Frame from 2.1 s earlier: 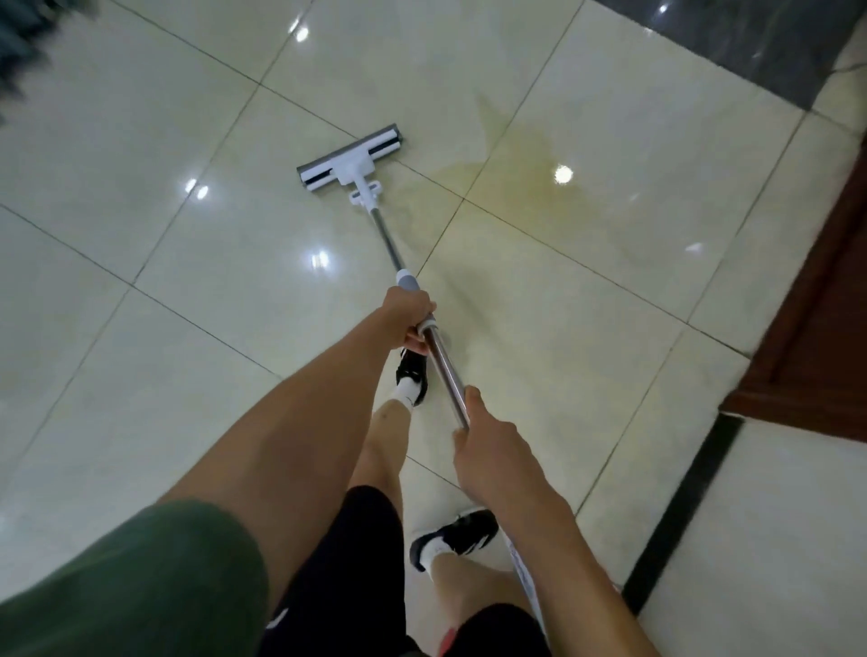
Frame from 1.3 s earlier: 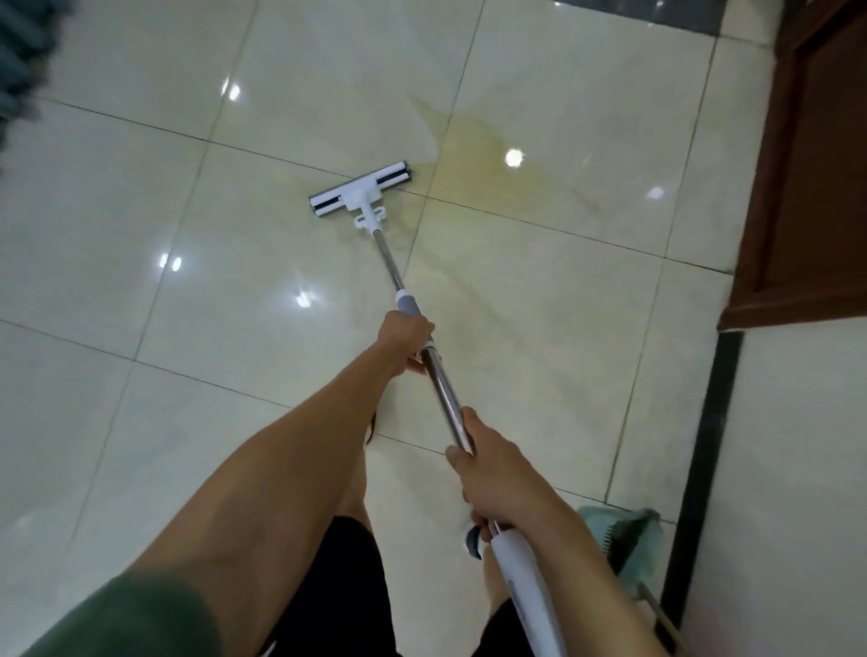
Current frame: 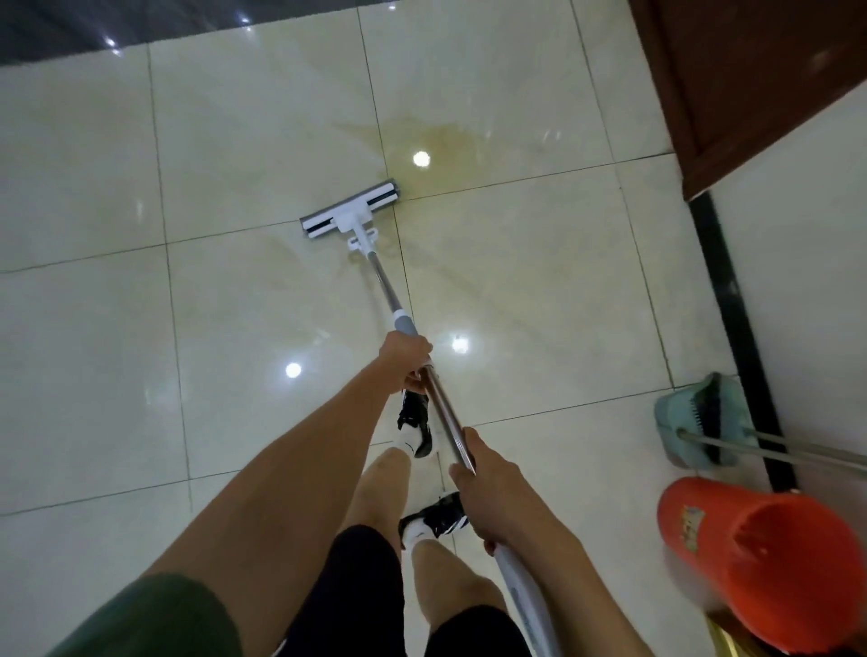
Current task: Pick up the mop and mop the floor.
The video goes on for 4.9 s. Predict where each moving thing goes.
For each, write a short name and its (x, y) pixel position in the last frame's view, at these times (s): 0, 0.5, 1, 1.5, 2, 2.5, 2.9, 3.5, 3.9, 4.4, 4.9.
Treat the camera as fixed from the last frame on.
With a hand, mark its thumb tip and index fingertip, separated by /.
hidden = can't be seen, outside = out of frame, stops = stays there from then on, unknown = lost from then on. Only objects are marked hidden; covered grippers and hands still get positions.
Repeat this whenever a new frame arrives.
white sponge mop with metal handle: (432, 382) (372, 288) (310, 124) (353, 210) (366, 247) (382, 201) (338, 159) (318, 141) (283, 130) (215, 148) (183, 153)
left hand: (429, 352)/(426, 355) (376, 264)/(370, 269) (321, 110)/(314, 115) (367, 196)/(364, 201) (383, 218)/(383, 230) (387, 181)/(387, 186) (349, 139)/(334, 150) (324, 121)/(329, 136) (294, 107)/(297, 117) (223, 129)/(220, 149) (189, 149)/(183, 159)
right hand: (453, 456)/(459, 418) (380, 338)/(391, 313) (302, 145)/(324, 138) (340, 250)/(359, 230) (343, 305)/(369, 268) (379, 270)/(392, 219) (354, 225)/(345, 200) (314, 191)/(297, 153) (276, 169)/(269, 162) (217, 171)/(212, 166) (178, 155)/(179, 157)

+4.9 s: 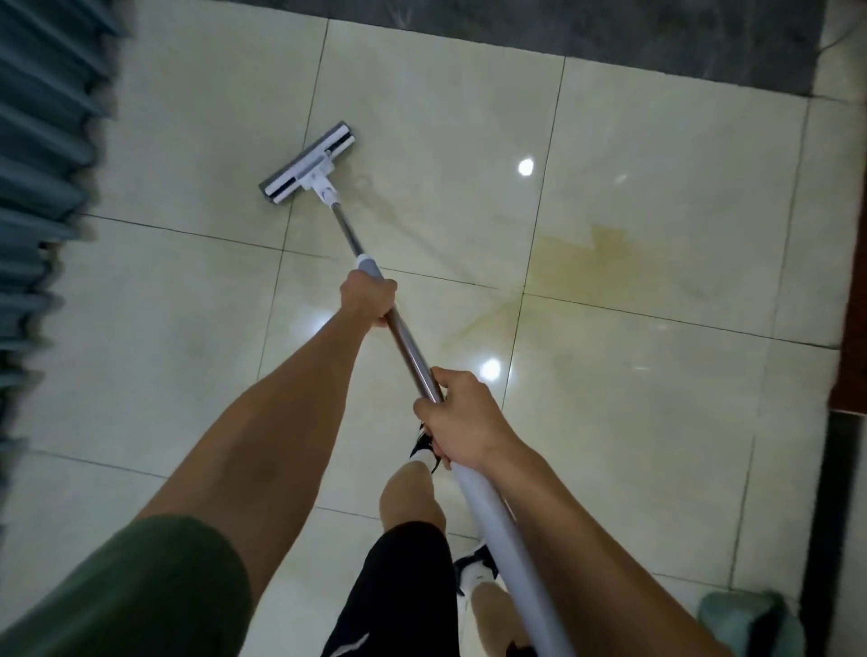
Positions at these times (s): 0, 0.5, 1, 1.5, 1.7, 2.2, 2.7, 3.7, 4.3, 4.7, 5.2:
white sponge mop with metal handle: (402, 335) (535, 397) (684, 463) (518, 342) (463, 321) (558, 357) (825, 452) (684, 348) (866, 292) outside outside
left hand: (391, 288)/(379, 291) (508, 343)/(498, 350) (641, 410)/(614, 411) (486, 310)/(466, 321) (434, 290)/(422, 304) (516, 324)/(504, 336) (743, 408)/(727, 422) (624, 328)/(608, 345) (768, 284)/(777, 298) outside (844, 181)/(830, 206)
right hand: (427, 406)/(426, 408) (589, 468)/(575, 417) (812, 591)/(757, 498) (608, 400)/(561, 346) (536, 367)/(499, 321) (638, 402)/(606, 360) outside (808, 366)/(745, 339) outside outside outside

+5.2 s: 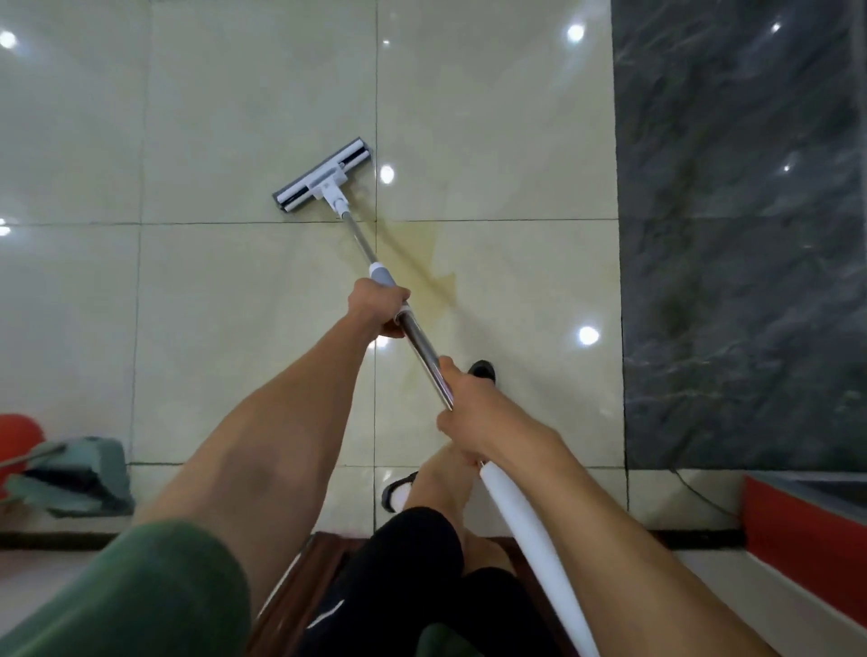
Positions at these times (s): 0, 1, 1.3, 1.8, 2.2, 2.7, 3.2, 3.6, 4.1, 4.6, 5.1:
white sponge mop with metal handle: (415, 333) (619, 368) (666, 376) (533, 331) (379, 318) (402, 358) (654, 368) (756, 358) (604, 293) (605, 267) (840, 172)
left hand: (410, 296)/(394, 303) (576, 329)/(561, 335) (618, 338)/(606, 343) (501, 300)/(485, 308) (363, 289)/(350, 301) (379, 326)/(363, 335) (594, 341)/(579, 349) (680, 328)/(662, 342) (549, 279)/(540, 290) (551, 252)/(534, 273) (749, 181)/(738, 196)
right hand: (453, 412)/(438, 360) (730, 443)/(679, 384) (810, 461)/(736, 401) (643, 395)/(583, 352) (452, 370)/(420, 348) (440, 398)/(438, 372) (759, 395)/(725, 380) outside/(841, 363) (692, 299)/(675, 295) (708, 266)/(664, 255) outside

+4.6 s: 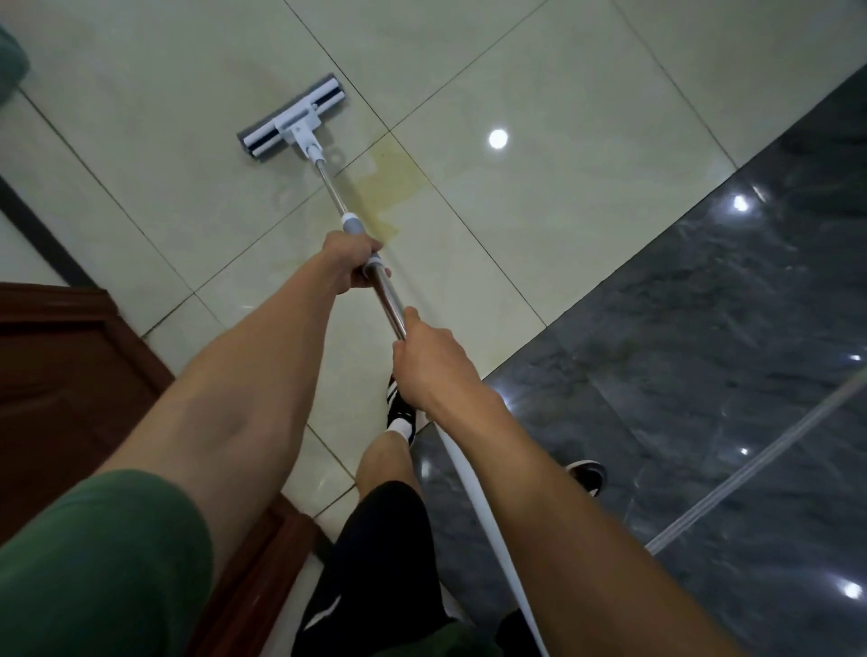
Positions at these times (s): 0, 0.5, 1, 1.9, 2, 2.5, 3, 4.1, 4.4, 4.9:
white sponge mop with metal handle: (383, 287) (603, 409) (680, 400) (653, 237) (692, 257) outside outside (497, 246) (592, 297) (797, 369)
left hand: (381, 245)/(362, 249) (568, 358)/(552, 360) (632, 354)/(613, 355) (611, 209)/(598, 216) (646, 226)/(632, 234) (846, 317)/(844, 325) (829, 317)/(819, 325) (459, 228)/(452, 236) (539, 277)/(534, 285) (713, 345)/(696, 353)
right hand: (409, 348)/(407, 314) (672, 479)/(651, 427) (763, 468)/(730, 415) (728, 264)/(698, 231) (777, 288)/(742, 255) outside outside (587, 275)/(515, 237) (696, 334)/(619, 287) outside

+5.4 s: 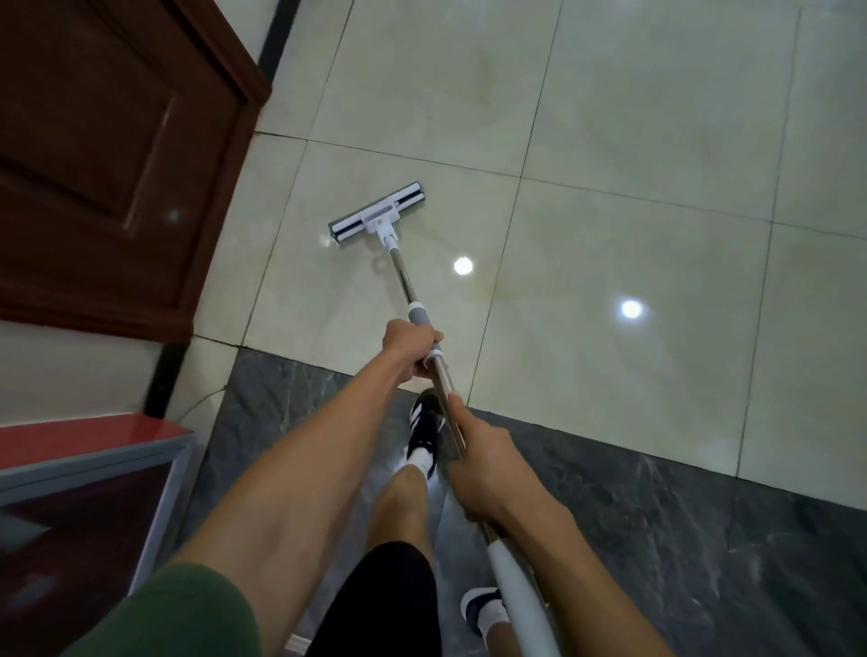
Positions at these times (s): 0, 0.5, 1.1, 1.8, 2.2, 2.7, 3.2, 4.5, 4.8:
white sponge mop with metal handle: (442, 378) (388, 183) (498, 291) (649, 317) (691, 249) (839, 156) outside outside outside
left hand: (443, 339)/(427, 340) (392, 163)/(382, 166) (484, 264)/(472, 268) (603, 290)/(590, 296) (636, 230)/(627, 241) (743, 170)/(750, 171) (792, 80)/(800, 84) outside outside
right hand: (460, 456)/(444, 374) (404, 212)/(389, 175) (537, 348)/(532, 327) (758, 361)/(731, 343) (796, 258)/(760, 244) outside outside outside outside

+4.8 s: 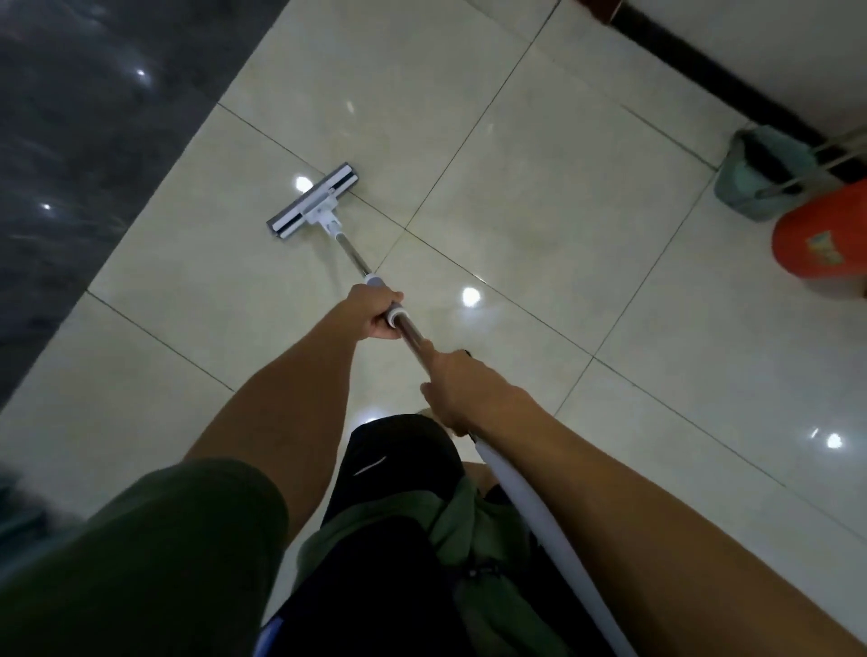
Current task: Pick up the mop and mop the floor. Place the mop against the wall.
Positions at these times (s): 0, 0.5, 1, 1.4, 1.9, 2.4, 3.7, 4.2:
white sponge mop with metal handle: (409, 332) (520, 311) (624, 272) (682, 167) (779, 68) outside outside outside
left hand: (405, 301)/(399, 304) (497, 285)/(491, 292) (580, 254)/(580, 268) (628, 170)/(629, 180) (704, 93)/(699, 105) (792, 44)/(763, 45) outside outside
right hand: (435, 380)/(426, 332) (590, 351)/(545, 307) (714, 287)/(658, 267) (765, 148)/(719, 138) outside/(838, 11) outside outside outside

